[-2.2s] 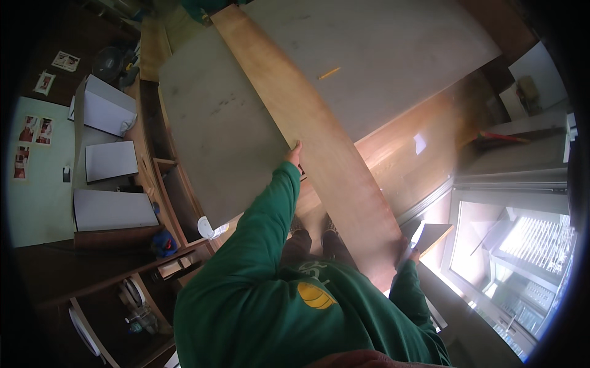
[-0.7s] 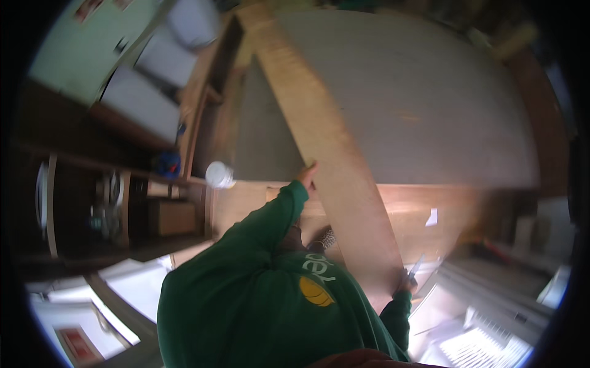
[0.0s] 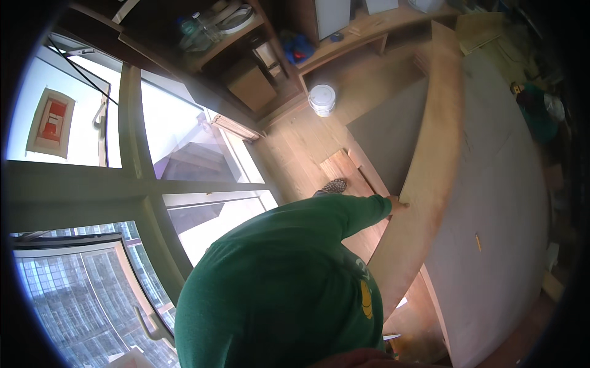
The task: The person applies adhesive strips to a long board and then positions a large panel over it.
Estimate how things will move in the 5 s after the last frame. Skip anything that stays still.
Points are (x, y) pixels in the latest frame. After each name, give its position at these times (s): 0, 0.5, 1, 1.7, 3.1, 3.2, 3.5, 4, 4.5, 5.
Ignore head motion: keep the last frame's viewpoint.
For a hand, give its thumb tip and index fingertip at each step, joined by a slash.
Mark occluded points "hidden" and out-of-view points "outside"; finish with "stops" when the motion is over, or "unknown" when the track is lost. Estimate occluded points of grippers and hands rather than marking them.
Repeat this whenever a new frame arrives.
long plywood strip: (422, 189) (418, 206) (407, 229) (403, 208) (420, 207) (422, 208) (415, 225) (428, 263) (465, 276) (499, 293)
knife with a steel blade: (390, 337) (386, 313) (382, 310) (348, 321) (361, 355) (362, 355) (371, 357) outside outside outside
left hand: (410, 203)/(403, 205) (365, 187)/(357, 189) (351, 168)/(345, 164) (364, 185)/(361, 184) (430, 159)/(424, 162) (430, 158)/(425, 162) (426, 171)/(424, 174) (420, 224)/(423, 225) (445, 240)/(447, 240) (483, 256)/(479, 256)
right hand: (378, 325)/(373, 330) (379, 308)/(371, 311) (375, 307)/(371, 313) (346, 316)/(338, 315) (365, 347)/(359, 342) (365, 347)/(358, 343) (373, 352)/(365, 349) (400, 367)/(393, 366) outside outside

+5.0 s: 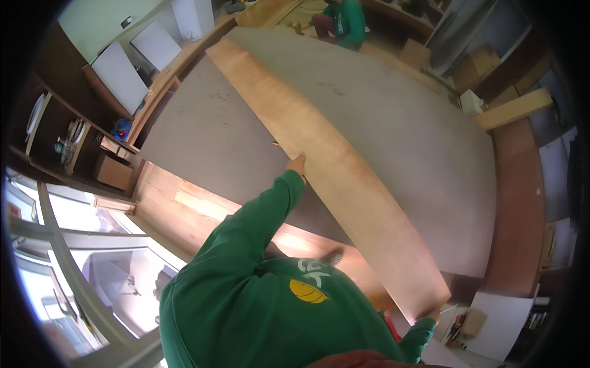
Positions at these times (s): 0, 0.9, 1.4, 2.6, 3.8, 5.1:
long plywood strip: (324, 155) (384, 156) (414, 142) (386, 99) (356, 73) (356, 73)
knife with a steel blade: (445, 309) hidden hidden hidden (473, 240) (449, 281)
left hand: (298, 151)/(303, 156) (376, 185)/(376, 180) (432, 185)/(433, 178) (436, 185)/(430, 172) (425, 184)/(419, 178) (316, 206)/(317, 214)
right hand: (439, 301)/(432, 301) (469, 246)/(468, 248) (471, 189)/(472, 190) (472, 144)/(470, 147) (466, 248)/(467, 246) (440, 286)/(440, 281)

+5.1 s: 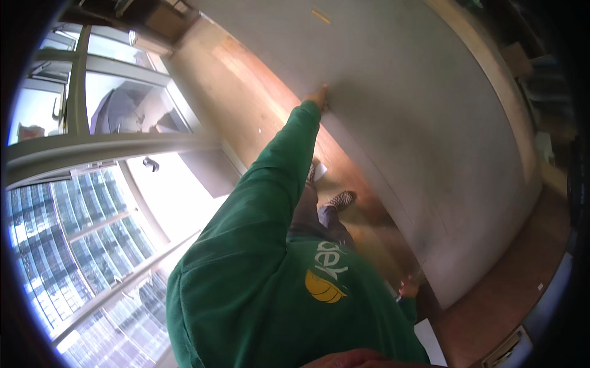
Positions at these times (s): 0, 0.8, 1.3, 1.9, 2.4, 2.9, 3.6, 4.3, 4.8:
knife with a steel blade: (412, 278) (351, 258) (349, 272) (420, 279) (407, 261) (383, 194) (302, 259) (367, 306) (388, 301)
left hand: (316, 86)/(314, 96) (273, 88)/(277, 94) (286, 82)/(289, 88) (289, 109)/(293, 111) (273, 153)/(275, 135) (282, 168)/(293, 155) (249, 113)/(252, 106) (275, 129)/(265, 118) (282, 160)/(269, 153)
right hand: (401, 275)/(405, 270) (341, 261)/(346, 262) (336, 270)/(336, 273) (406, 276)/(406, 279) (399, 258)/(398, 260) (368, 201)/(371, 200) (290, 254)/(289, 255) (360, 296)/(356, 297) (384, 291)/(381, 292)

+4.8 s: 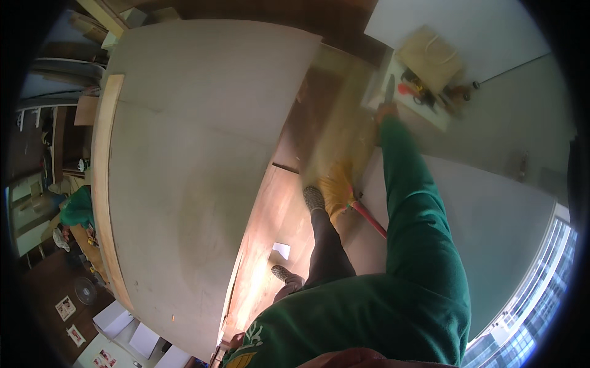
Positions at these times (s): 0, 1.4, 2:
left hand: (245, 328)/(247, 331) (280, 290)/(276, 283) (271, 295)/(272, 293)
right hand: (377, 107)/(381, 107) (378, 152)/(378, 150) (335, 164)/(334, 163)

